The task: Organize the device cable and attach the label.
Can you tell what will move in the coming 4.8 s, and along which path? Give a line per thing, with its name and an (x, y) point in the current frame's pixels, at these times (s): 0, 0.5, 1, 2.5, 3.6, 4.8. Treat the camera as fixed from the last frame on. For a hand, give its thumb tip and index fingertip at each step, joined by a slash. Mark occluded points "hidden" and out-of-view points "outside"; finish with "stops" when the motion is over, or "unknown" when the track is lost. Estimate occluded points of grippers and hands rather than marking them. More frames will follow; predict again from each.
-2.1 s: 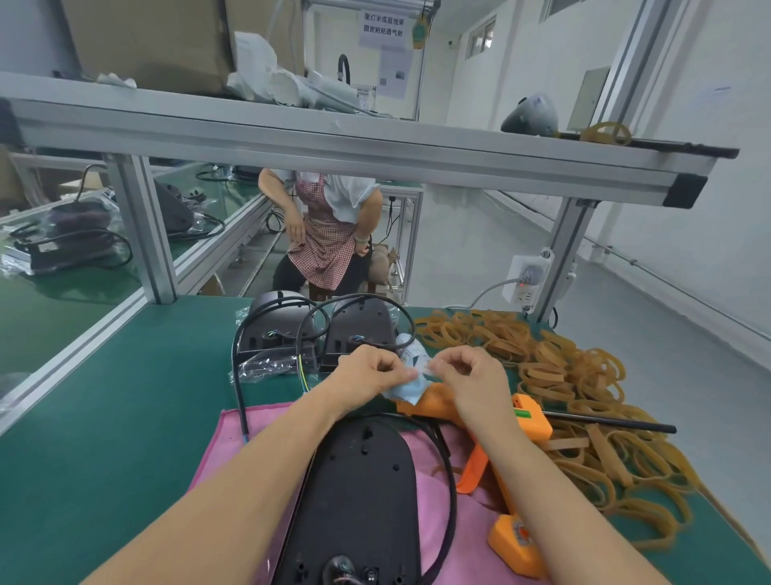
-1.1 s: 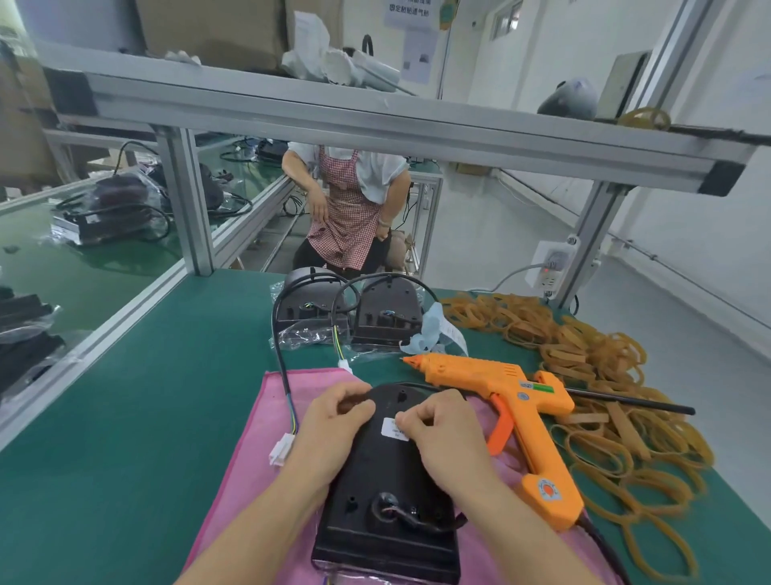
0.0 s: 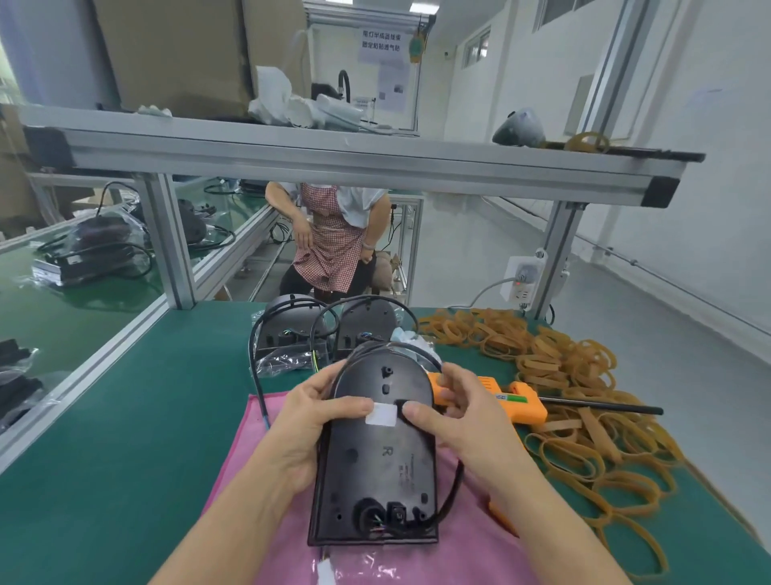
black device with cable: (378, 446) (365, 457) (369, 466) (372, 470) stops
left hand: (380, 427)/(375, 367) (356, 409)/(357, 398) (370, 412)/(361, 417) (334, 353)/(341, 357) (318, 419)/(325, 400) (323, 397)/(342, 386)
right hand: (399, 409)/(431, 360) (425, 461)/(435, 468) (396, 451)/(407, 447) (392, 397)/(392, 367) (423, 423)/(414, 446) (383, 519)/(398, 427)

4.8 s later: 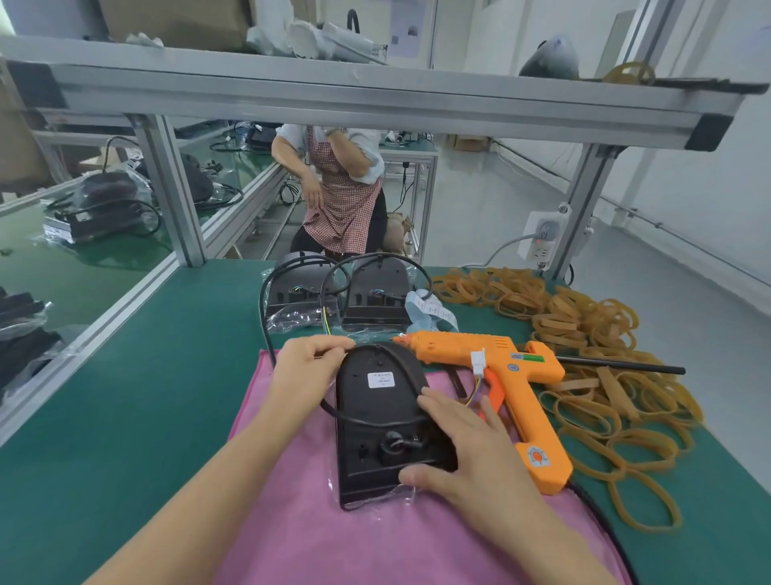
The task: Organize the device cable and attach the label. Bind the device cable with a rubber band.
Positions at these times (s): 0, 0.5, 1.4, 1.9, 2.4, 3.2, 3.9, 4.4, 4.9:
black device with cable: (388, 422) (382, 425) (381, 423) (389, 424) (388, 416) (386, 407) (384, 423) stops
left hand: (334, 352)/(354, 342) (346, 431)/(362, 420) (366, 453)/(372, 459) (362, 484)/(371, 470) (384, 487)/(420, 459) (400, 468)/(428, 469) (407, 402)/(433, 371) (413, 400)/(434, 367) (409, 353)/(420, 313)
right hand: (394, 468)/(410, 382) (403, 451)/(380, 416) (405, 470)/(386, 466) (444, 447)/(439, 435) (425, 425)/(421, 394) (426, 388)/(421, 389) (452, 353)/(451, 371) (556, 330)/(553, 322) (435, 324)/(432, 338)

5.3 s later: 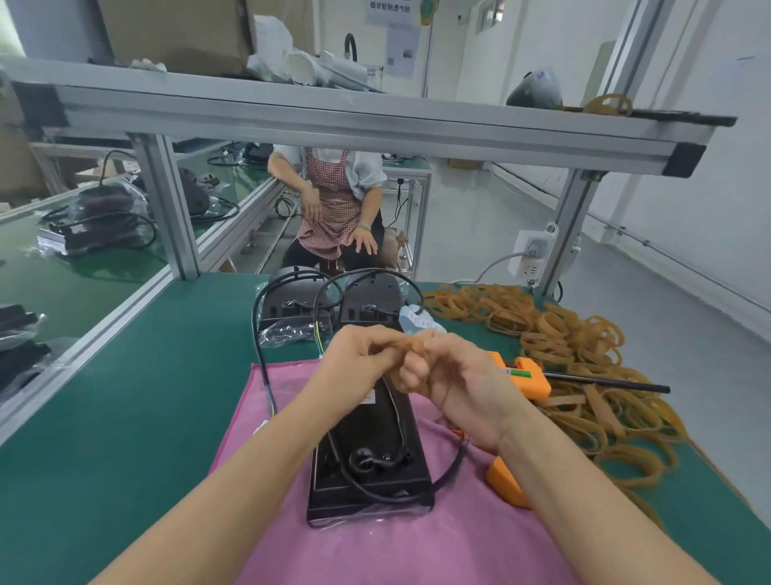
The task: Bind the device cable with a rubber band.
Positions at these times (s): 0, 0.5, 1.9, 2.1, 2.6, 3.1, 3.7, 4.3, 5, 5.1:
black device with cable: (367, 440) (367, 440) (376, 435) (378, 432) (377, 435) (379, 425) (381, 414) (367, 404) (372, 413) (373, 415)
tan rubber band: (410, 345) (421, 357) (423, 365) (419, 363) (404, 377) (372, 345) (369, 372) (367, 365) (379, 378) (380, 378)
left hand: (394, 357)/(420, 350) (414, 335)/(418, 328) (362, 367)/(369, 341) (366, 364)/(374, 344) (423, 337)/(412, 331) (336, 325)/(341, 313) (353, 352)/(364, 353) (358, 412)/(343, 350) (365, 420)/(353, 359) (368, 417)/(353, 358)
right hand: (416, 343)/(419, 358) (390, 380)/(386, 373) (387, 386)/(376, 372) (381, 387)/(367, 345) (387, 390)/(380, 364) (389, 380)/(380, 328) (394, 372)/(392, 322) (421, 374)/(408, 367) (430, 393)/(428, 401) (466, 365)/(452, 362)

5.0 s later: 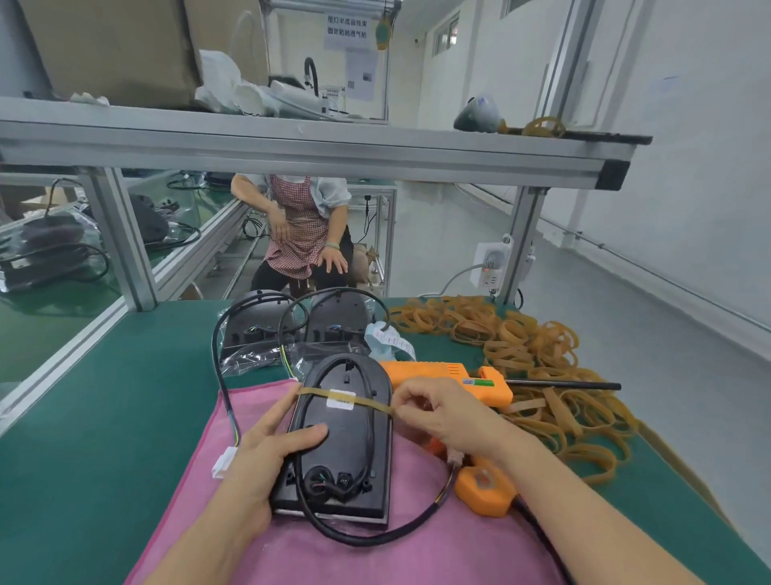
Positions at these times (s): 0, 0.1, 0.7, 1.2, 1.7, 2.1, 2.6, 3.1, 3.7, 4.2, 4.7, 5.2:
black device with cable: (337, 437) (339, 438) (337, 441) (338, 443) (314, 403) (295, 373) (300, 384) (314, 381) (330, 389) (337, 383) (367, 353) (380, 353)
tan rubber band: hidden hidden (489, 342) (425, 342) (435, 365) (395, 474) (389, 413) (381, 388) (391, 425) (393, 412) (385, 388) (356, 406)
left hand: (329, 444)/(316, 383) (332, 441)/(317, 381) (340, 437)/(328, 411) (332, 472)/(336, 441) (300, 415)/(307, 417) (292, 379)/(290, 374) (301, 401)/(289, 379) (307, 419)/(302, 375) (311, 417)/(321, 378) (323, 397)/(325, 366) (372, 421)/(367, 421) (319, 436)/(324, 427)
right hand: (395, 410)/(393, 419) (430, 379)/(416, 377) (491, 344)/(491, 347) (435, 336)/(428, 332) (428, 350)/(412, 319) (369, 426)/(344, 477) (372, 392)/(368, 402) (347, 406)/(363, 408) (352, 411)/(330, 422) (354, 407)/(343, 413) (353, 386)/(363, 401) (366, 384)/(368, 389)

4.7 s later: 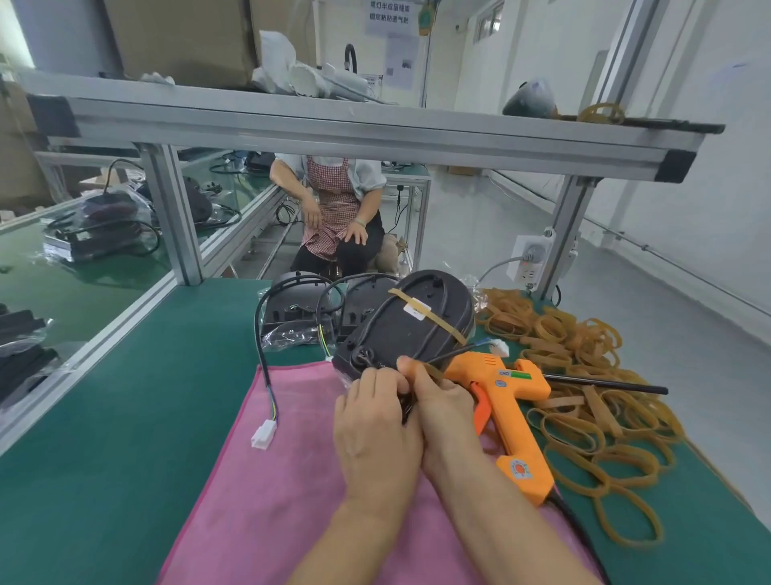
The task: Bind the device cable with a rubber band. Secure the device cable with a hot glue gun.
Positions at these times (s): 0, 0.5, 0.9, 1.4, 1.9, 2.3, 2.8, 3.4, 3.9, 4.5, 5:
black device with cable: (407, 335) (420, 336) (411, 368) (423, 351) (408, 358) (387, 376) (387, 374) (360, 417) (361, 423) (340, 416) (345, 416)
tan rubber band: (422, 372) (392, 387) (386, 399) (402, 385) (390, 391) (379, 380) (328, 405) stops
orange hot glue gun: (496, 385) (496, 385) (496, 385) (496, 385) (496, 385) (496, 385) (496, 385) (496, 385) (493, 385) (503, 341) (470, 317)
left hand: (410, 401)/(405, 400) (357, 412)/(363, 403) (318, 412)/(352, 397) (363, 429)/(387, 417) (329, 398)/(352, 375) (317, 397)/(330, 391) (331, 387)/(329, 356) (362, 411)/(350, 387) (363, 413)/(350, 390) (338, 406)/(332, 389) (332, 381)/(339, 385)
right hand: (391, 366)/(402, 381) (404, 365)/(406, 371) (426, 404)/(419, 403) (437, 379)/(440, 382) (429, 380)/(424, 387) (408, 398)/(397, 404) (406, 396)/(390, 397) (402, 400)/(395, 421) (506, 397)/(503, 400) (498, 401)/(489, 383) (457, 319)/(446, 328)

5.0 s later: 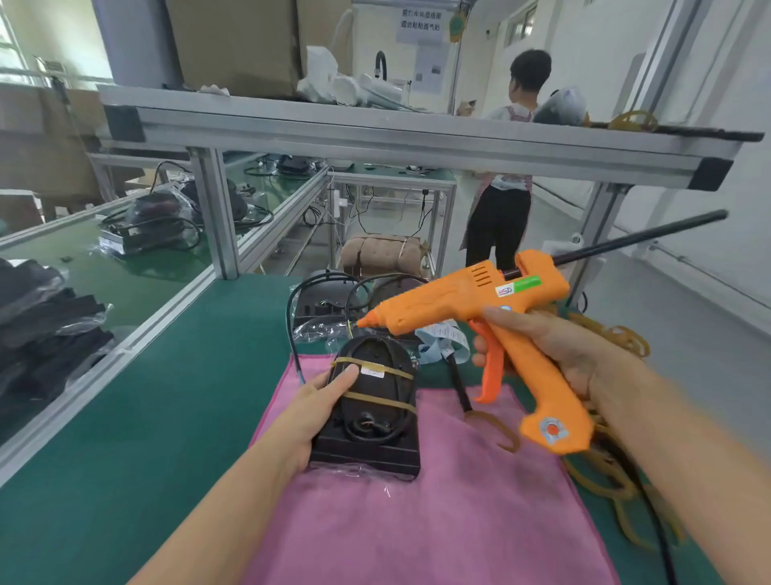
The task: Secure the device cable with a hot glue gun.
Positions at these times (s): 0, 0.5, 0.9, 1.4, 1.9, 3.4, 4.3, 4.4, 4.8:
orange hot glue gun: (500, 308) (494, 326) (484, 333) (477, 332) (483, 333) (474, 331) (486, 335) (482, 335) (475, 332)
right hand: (484, 316)/(472, 325) (486, 338)/(483, 359) (484, 348)/(467, 348) (470, 349)/(464, 349) (478, 348)/(471, 348) (472, 352)/(461, 346) (485, 352)/(469, 348) (483, 355)/(465, 346) (474, 350)/(461, 352)

